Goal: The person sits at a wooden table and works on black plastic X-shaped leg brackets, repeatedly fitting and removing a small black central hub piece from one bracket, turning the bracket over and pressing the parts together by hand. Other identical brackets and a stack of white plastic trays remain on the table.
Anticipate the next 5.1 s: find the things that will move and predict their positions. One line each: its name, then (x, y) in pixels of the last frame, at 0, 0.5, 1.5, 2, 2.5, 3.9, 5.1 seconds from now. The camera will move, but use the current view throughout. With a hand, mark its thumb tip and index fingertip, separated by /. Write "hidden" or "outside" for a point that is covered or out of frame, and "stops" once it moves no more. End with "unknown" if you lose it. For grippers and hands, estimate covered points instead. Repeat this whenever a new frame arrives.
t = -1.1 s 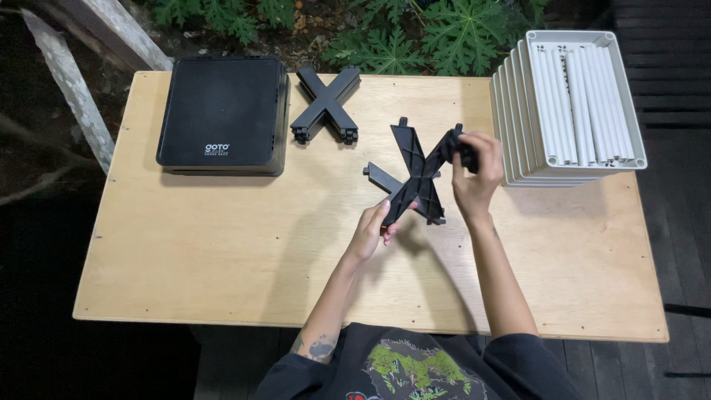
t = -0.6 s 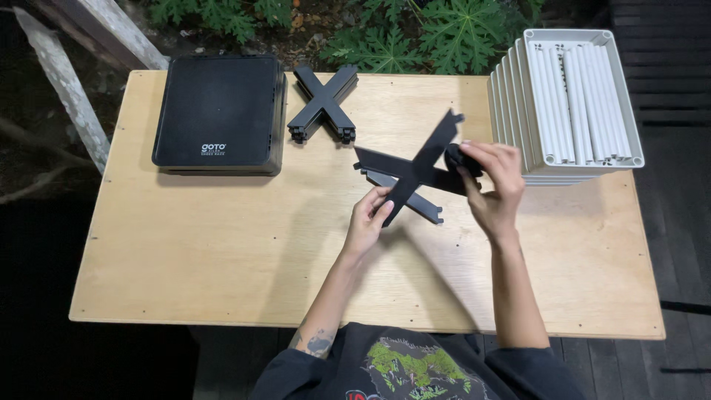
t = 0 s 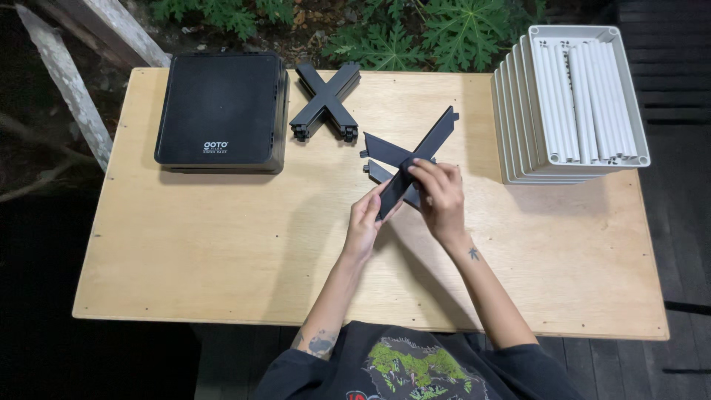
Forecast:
black X-shaped bracket: (412, 166) (416, 172) (425, 195) (393, 196) (393, 217) (327, 93) (325, 94)
black wiping cloth: (413, 171) (389, 200) (405, 164) (405, 191) (455, 180) (476, 202) (476, 202)
left hand: (375, 192)/(392, 182) (372, 192)/(392, 184) (389, 194)/(400, 194) (368, 178)/(375, 188) (371, 190)/(377, 196) (326, 116)/(315, 107) (358, 158)/(350, 146)
right hand: (421, 186)/(413, 169) (395, 214)/(387, 200) (407, 172)/(402, 155) (404, 202)/(402, 185) (448, 182)/(456, 169) (334, 124)/(344, 104) (403, 168)/(410, 155)

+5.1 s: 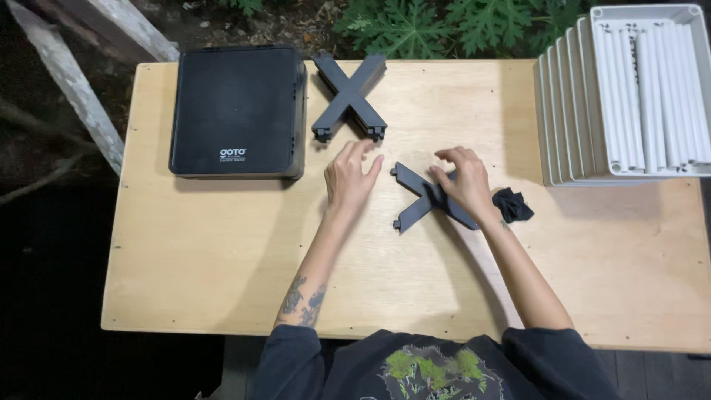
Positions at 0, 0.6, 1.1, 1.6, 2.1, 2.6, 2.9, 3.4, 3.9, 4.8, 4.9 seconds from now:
black X-shaped bracket: (433, 194) (435, 188) (434, 168) (452, 174) (466, 181) (466, 182) (457, 191) (458, 188) (451, 173) (433, 164) (436, 163)
black wiping cloth: (512, 206) (512, 206) (497, 201) (465, 197) (483, 155) (483, 151) (446, 171) (466, 162) (430, 179) (463, 167) (455, 168)
left hand: (382, 157)/(373, 143) (408, 214)/(400, 196) (386, 187)/(398, 175) (399, 187)/(417, 175) (410, 194)/(430, 183) (408, 195)/(428, 182) (403, 187)/(423, 183) (397, 191)/(423, 181) (389, 190)/(413, 175) (374, 190)/(395, 169) (380, 189)/(400, 170)
right hand: (430, 167)/(438, 152) (448, 209)/(458, 190) (482, 213)/(497, 193) (468, 216)/(471, 198) (488, 171)/(488, 146) (485, 174)/(481, 147) (453, 192)/(442, 172) (469, 181)/(465, 156) (442, 202)/(428, 178) (460, 181)/(465, 159) (450, 187)/(454, 166)

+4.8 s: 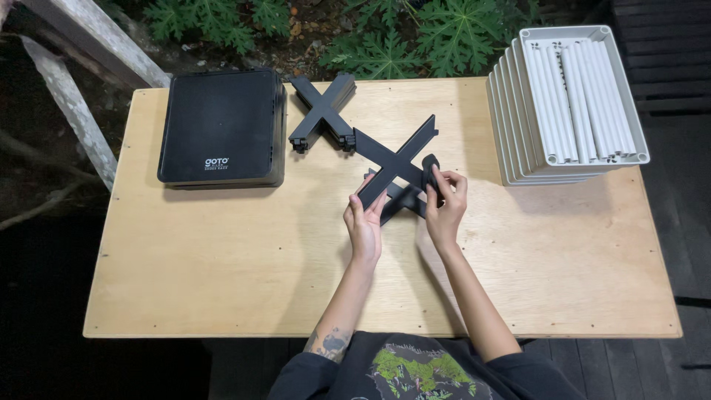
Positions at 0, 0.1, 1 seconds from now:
black X-shaped bracket: (397, 164) (400, 163) (420, 171)
left hand: (349, 195)/(370, 177) (355, 195)/(375, 178) (370, 195)/(395, 182)

